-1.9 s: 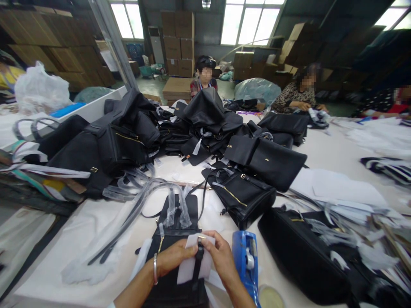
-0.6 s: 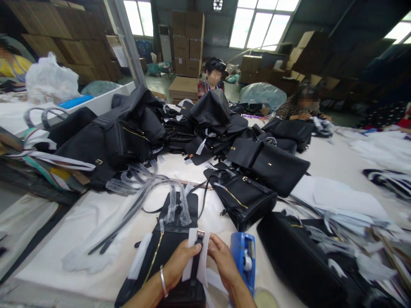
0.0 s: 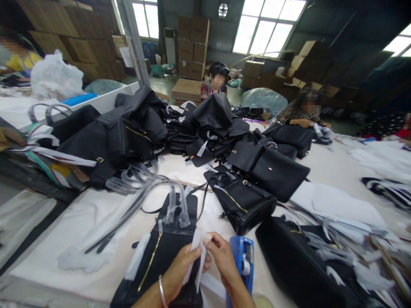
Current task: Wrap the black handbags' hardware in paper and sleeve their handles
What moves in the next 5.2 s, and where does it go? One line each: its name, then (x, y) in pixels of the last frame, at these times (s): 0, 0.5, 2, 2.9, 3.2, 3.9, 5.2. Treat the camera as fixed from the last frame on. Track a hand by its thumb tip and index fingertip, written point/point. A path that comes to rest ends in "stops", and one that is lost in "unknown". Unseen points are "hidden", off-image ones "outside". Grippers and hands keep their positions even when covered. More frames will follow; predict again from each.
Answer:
black handbag with gold zipper: (164, 259) (163, 258) (176, 254) (182, 256) (177, 261) (176, 265) (174, 250)
white wrapping paper: (197, 255) (201, 253) (213, 256) (210, 266) (207, 270) (204, 272) (204, 263)
piece of clear tape: hidden hidden hidden hidden hidden outside (218, 247)
left hand: (203, 247)/(210, 250) (208, 247)/(212, 247) (212, 256)/(217, 255) (218, 263)/(215, 255) (218, 263)/(212, 257) (214, 262)/(210, 256) (212, 257)/(211, 256)
right hand: (206, 240)/(204, 245) (211, 242)/(207, 236) (219, 245)/(221, 244) (229, 264)/(228, 254) (262, 306)/outside outside (219, 256)/(219, 246)

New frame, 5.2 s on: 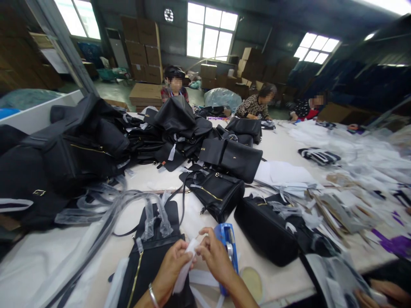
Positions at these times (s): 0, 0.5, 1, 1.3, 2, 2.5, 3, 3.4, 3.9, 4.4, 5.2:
black handbag with gold zipper: (154, 261) (161, 248) (162, 259) (163, 261) (161, 266) (161, 267) (161, 266) (160, 267) (162, 266) (162, 264) (169, 245)
left hand: (193, 252)/(192, 251) (191, 244)/(192, 242) (200, 249)/(196, 234) (194, 252)/(200, 257) (188, 260)/(195, 256) (192, 263)/(195, 258) (194, 259)/(194, 257) (194, 257)/(192, 258) (193, 258)/(193, 259) (195, 260)/(195, 254) (196, 258)/(195, 254)
right hand: (201, 249)/(199, 239) (201, 241)/(200, 236) (193, 241)/(191, 235) (198, 240)/(198, 234) (187, 271)/(190, 261) (187, 269)/(188, 258) (194, 272)/(191, 271) (192, 275)/(187, 276) (189, 274)/(188, 275) (191, 272)/(190, 274) (187, 271)/(187, 256)

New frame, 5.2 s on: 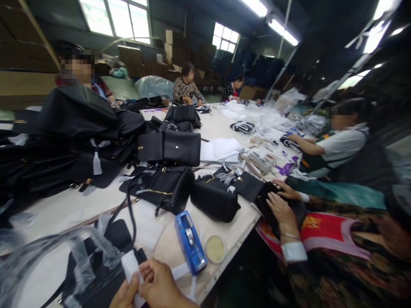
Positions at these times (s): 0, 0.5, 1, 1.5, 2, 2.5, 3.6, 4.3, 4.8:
black handbag with gold zipper: (103, 282) (103, 272) (88, 277) (104, 306) (107, 304) outside outside outside outside
white wrapping paper: (132, 274) (130, 274) (128, 276) (144, 276) (145, 274) (142, 276) (140, 279) stops
piece of clear tape: hidden hidden hidden hidden hidden (197, 251) (203, 268) (205, 268) (201, 273)
right hand: (139, 291)/(136, 275) (133, 296)/(131, 281) (142, 292)/(138, 272) (147, 263)/(148, 266) (196, 241)/(196, 247) (200, 254)/(202, 260) (205, 269)/(210, 275) (206, 267)/(210, 276) (204, 270)/(204, 271)

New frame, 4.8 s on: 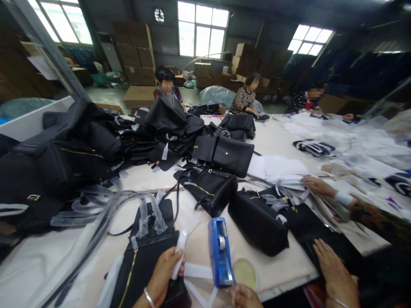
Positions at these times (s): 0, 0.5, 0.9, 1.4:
right hand: (232, 288)/(231, 288) (191, 259)/(187, 262) (188, 250)/(183, 253) (189, 244)/(190, 233)

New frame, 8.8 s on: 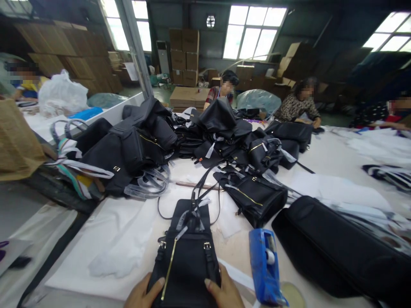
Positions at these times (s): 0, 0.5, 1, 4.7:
black handbag with gold zipper: (187, 261) (194, 248) (191, 228) (180, 240)
right hand: (209, 283)/(213, 261) (214, 242)/(216, 242) (196, 210)/(201, 211) (187, 235)/(186, 232)

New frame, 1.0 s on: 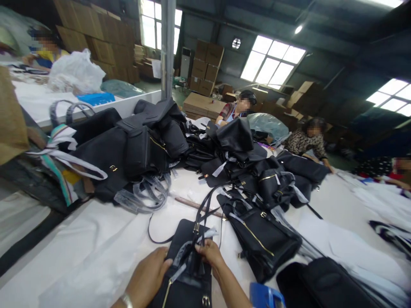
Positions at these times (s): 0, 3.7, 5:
black handbag with gold zipper: (186, 274) (172, 295) (173, 299)
left hand: (169, 262)/(171, 254) (63, 280)/(58, 285) (67, 287)/(64, 291)
right hand: (195, 245)/(201, 247) (184, 290)/(182, 282) outside

